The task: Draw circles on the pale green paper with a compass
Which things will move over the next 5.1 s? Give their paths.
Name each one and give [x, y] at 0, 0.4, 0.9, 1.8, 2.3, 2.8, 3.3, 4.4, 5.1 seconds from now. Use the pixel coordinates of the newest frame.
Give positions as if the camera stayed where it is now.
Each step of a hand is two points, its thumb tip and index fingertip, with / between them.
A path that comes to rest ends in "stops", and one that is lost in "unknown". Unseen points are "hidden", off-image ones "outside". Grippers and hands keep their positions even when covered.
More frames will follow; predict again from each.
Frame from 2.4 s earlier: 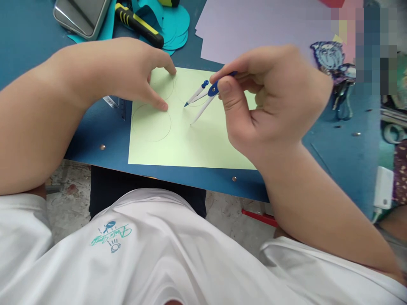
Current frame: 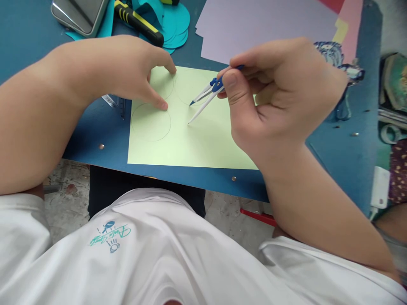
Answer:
blue and white drawing compass: [212, 90] [211, 92] [212, 91] [212, 92] [211, 92] [212, 92] [213, 92] [212, 95] [202, 97]
right hand: [223, 78]/[221, 72] [223, 81]/[216, 78] [228, 77]/[218, 74] [223, 85]/[217, 76] [225, 88]/[217, 77] [228, 86]/[218, 76] [225, 84]/[220, 74] [224, 84]/[219, 79] [222, 86]/[209, 80]

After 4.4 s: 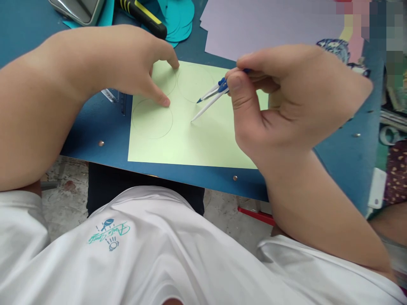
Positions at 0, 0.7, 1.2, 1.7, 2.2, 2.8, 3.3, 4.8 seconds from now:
blue and white drawing compass: [218, 91] [208, 93] [203, 101] [205, 99] [206, 100] [206, 99] [215, 92] [201, 102]
right hand: [231, 79]/[227, 73] [229, 81]/[216, 74] [219, 93]/[209, 84] [225, 89]/[213, 77] [224, 94]/[214, 81] [223, 91]/[214, 82] [236, 70]/[222, 83] [217, 79]/[203, 84]

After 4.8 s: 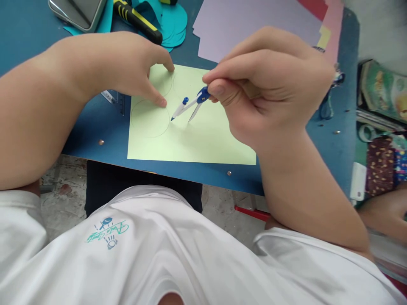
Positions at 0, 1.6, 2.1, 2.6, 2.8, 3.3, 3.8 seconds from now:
blue and white drawing compass: [195, 101] hidden [181, 108] [175, 121] [173, 126] [214, 125] [214, 90]

